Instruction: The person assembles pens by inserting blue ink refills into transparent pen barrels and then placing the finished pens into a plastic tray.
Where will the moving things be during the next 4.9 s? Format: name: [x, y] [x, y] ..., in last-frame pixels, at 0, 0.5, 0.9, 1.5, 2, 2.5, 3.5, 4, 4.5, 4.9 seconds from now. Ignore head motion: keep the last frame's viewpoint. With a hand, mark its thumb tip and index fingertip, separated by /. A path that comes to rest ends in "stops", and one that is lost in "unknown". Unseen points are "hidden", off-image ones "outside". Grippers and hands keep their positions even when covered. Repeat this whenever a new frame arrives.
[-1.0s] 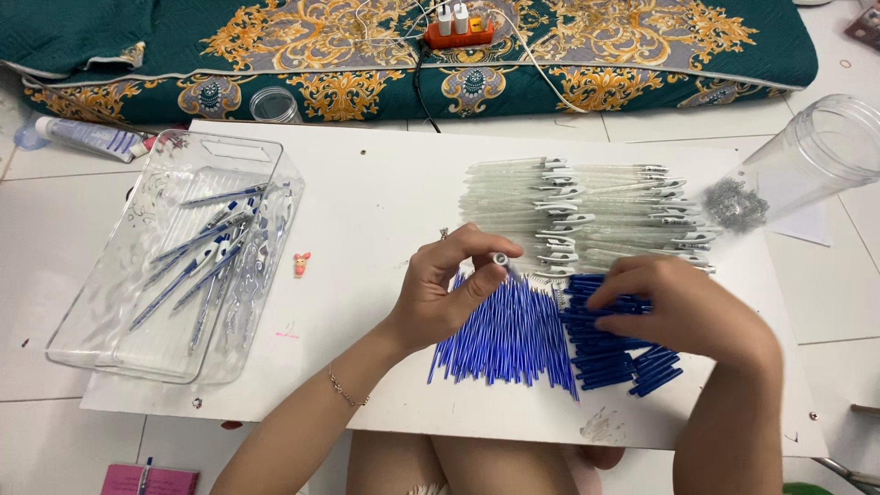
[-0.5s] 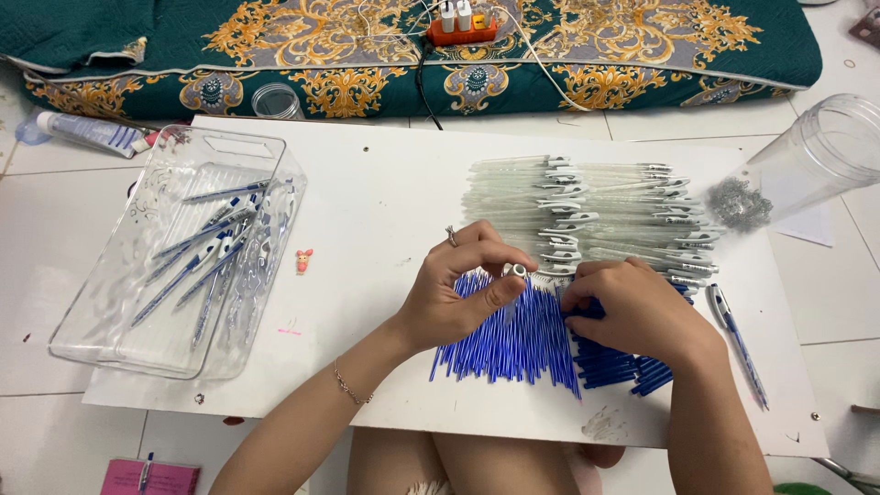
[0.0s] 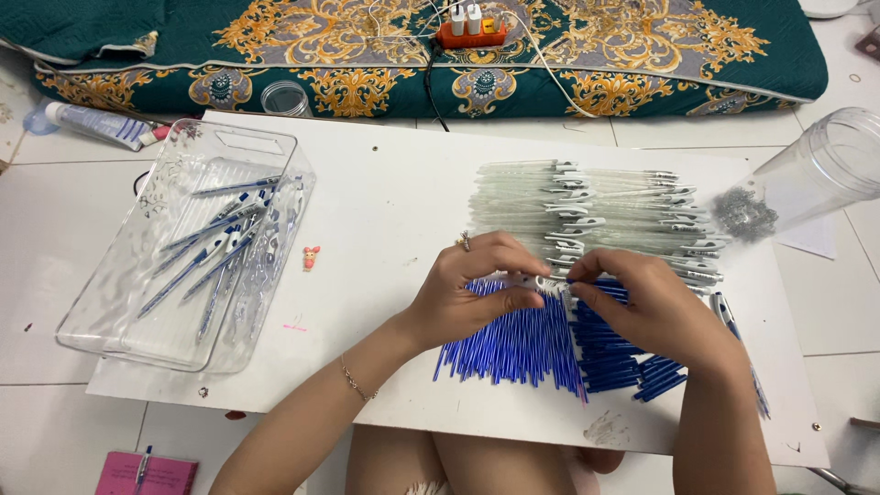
transparent pen barrel with white clip: [512, 279] [513, 282] [506, 278] [480, 260] [478, 263] [482, 265] [484, 263] [483, 264] [441, 222] [206, 189]
dark blue pen plunger: [569, 282] [561, 280] [559, 272] [555, 262] [553, 262] [550, 263] [544, 264] [524, 242] [502, 219] [232, 168]
left hand: [543, 303]/[547, 273] [540, 287]/[544, 271] [538, 284]/[535, 270] [532, 269]/[530, 250] [529, 270]/[532, 255] [534, 274]/[531, 254] [533, 269]/[527, 254] [535, 273]/[529, 255] [495, 218]/[494, 216] [229, 206]/[219, 184]
right hand: [576, 291]/[574, 288] [565, 276]/[563, 288] [552, 275]/[542, 266] [566, 253]/[562, 255] [564, 252]/[558, 258] [541, 265]/[537, 263] [550, 248]/[546, 274] [540, 263]/[536, 260] [550, 252]/[546, 231] [550, 282]/[551, 279]

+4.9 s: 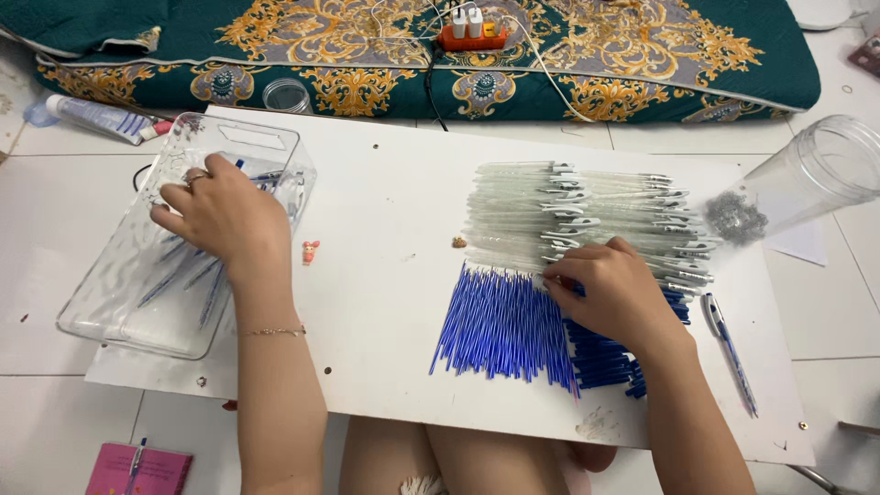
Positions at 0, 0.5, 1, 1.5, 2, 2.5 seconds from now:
blue ink refill: hidden hidden hidden [448, 338] [494, 275] [522, 284]
left hand: [235, 200]/[226, 178] [454, 281]/[442, 284] [454, 298]/[439, 298] [463, 301]/[446, 308] [496, 284]/[487, 291] [512, 294]/[505, 302]
right hand: [547, 283]/[548, 281] [550, 290]/[550, 289] [551, 291]/[550, 292] [549, 279]/[550, 282] [548, 259]/[537, 243] [557, 257]/[553, 241]

